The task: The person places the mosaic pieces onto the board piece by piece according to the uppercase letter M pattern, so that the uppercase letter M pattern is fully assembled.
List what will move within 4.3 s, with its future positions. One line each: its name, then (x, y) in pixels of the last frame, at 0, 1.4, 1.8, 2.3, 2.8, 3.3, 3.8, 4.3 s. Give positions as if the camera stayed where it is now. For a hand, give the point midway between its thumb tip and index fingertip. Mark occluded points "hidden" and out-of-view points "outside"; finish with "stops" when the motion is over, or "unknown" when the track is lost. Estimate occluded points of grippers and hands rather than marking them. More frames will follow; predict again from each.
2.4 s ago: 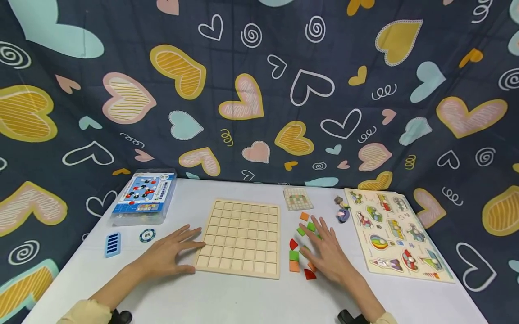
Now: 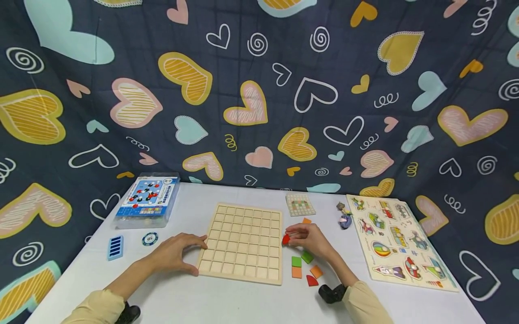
red quarter-circle tile: (286, 239) (247, 227) (236, 225) (227, 226) stops
right hand: (284, 237) (247, 224) (236, 222) (225, 225) (226, 225) (235, 225) (264, 224) (299, 227)

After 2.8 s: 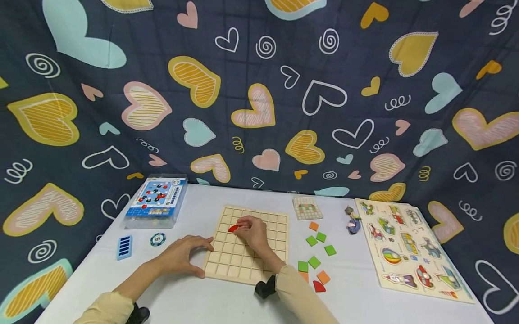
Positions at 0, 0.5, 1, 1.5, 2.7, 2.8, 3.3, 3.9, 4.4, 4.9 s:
green square tile: (330, 250) (330, 250) (330, 250) (330, 250) (330, 250) (330, 250) (331, 249) (327, 243) (305, 237) (279, 230)
right hand: (233, 227) (241, 227) (271, 227) (306, 231) (332, 248) (331, 249) (332, 247) (329, 241) (306, 236) (280, 229)

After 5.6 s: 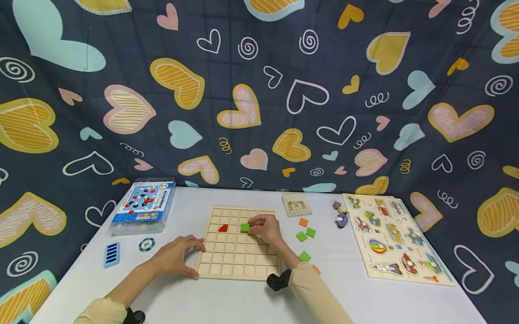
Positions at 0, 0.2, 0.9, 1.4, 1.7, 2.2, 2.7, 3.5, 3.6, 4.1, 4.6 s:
green square tile: (245, 228) (240, 227) (233, 228) stops
orange square tile: (303, 222) (303, 222) (303, 222) (303, 222) (303, 222) (303, 222) (303, 222) (304, 222) (303, 221) (294, 222) (275, 223)
right hand: (246, 226) (240, 227) (234, 227) (240, 225) (255, 224) (291, 221) (303, 221) (304, 221) (304, 220) (294, 221) (275, 222)

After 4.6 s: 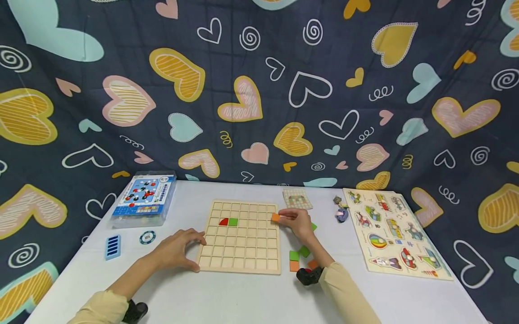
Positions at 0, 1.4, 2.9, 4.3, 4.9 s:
orange square tile: (276, 218) (247, 222) (243, 222) stops
right hand: (276, 217) (246, 221) (260, 217) (311, 226) (311, 223)

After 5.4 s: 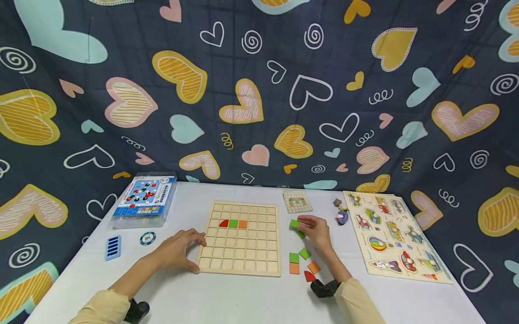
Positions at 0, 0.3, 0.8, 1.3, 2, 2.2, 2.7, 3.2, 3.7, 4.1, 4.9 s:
green square tile: (294, 224) (281, 223) (260, 223) (254, 224) stops
red quarter-circle tile: (309, 276) (309, 276) (309, 276) (309, 276) (309, 276) (309, 276) (309, 276) (309, 276) (309, 276) (308, 275) (300, 252)
right hand: (295, 223) (281, 221) (260, 221) (253, 222) (254, 221) (254, 221) (282, 223) (312, 249) (310, 276) (305, 277) (297, 252)

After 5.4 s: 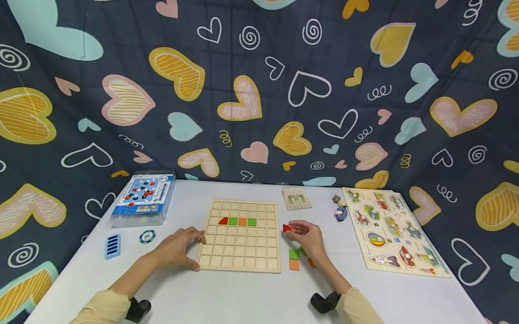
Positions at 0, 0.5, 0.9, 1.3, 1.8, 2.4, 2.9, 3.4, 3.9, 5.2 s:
red quarter-circle tile: (287, 228) (273, 223) (266, 222) (262, 223) (261, 223) (261, 223) (261, 223) (261, 223) (261, 223) hidden
green square tile: (301, 230) (301, 230) (301, 230) (301, 230) (301, 230) (301, 230) (301, 230) (302, 230) (292, 230) (233, 230)
right hand: (284, 228) (271, 223) (263, 221) (261, 222) (260, 222) (296, 223) (300, 227) (301, 228) (291, 230) (233, 228)

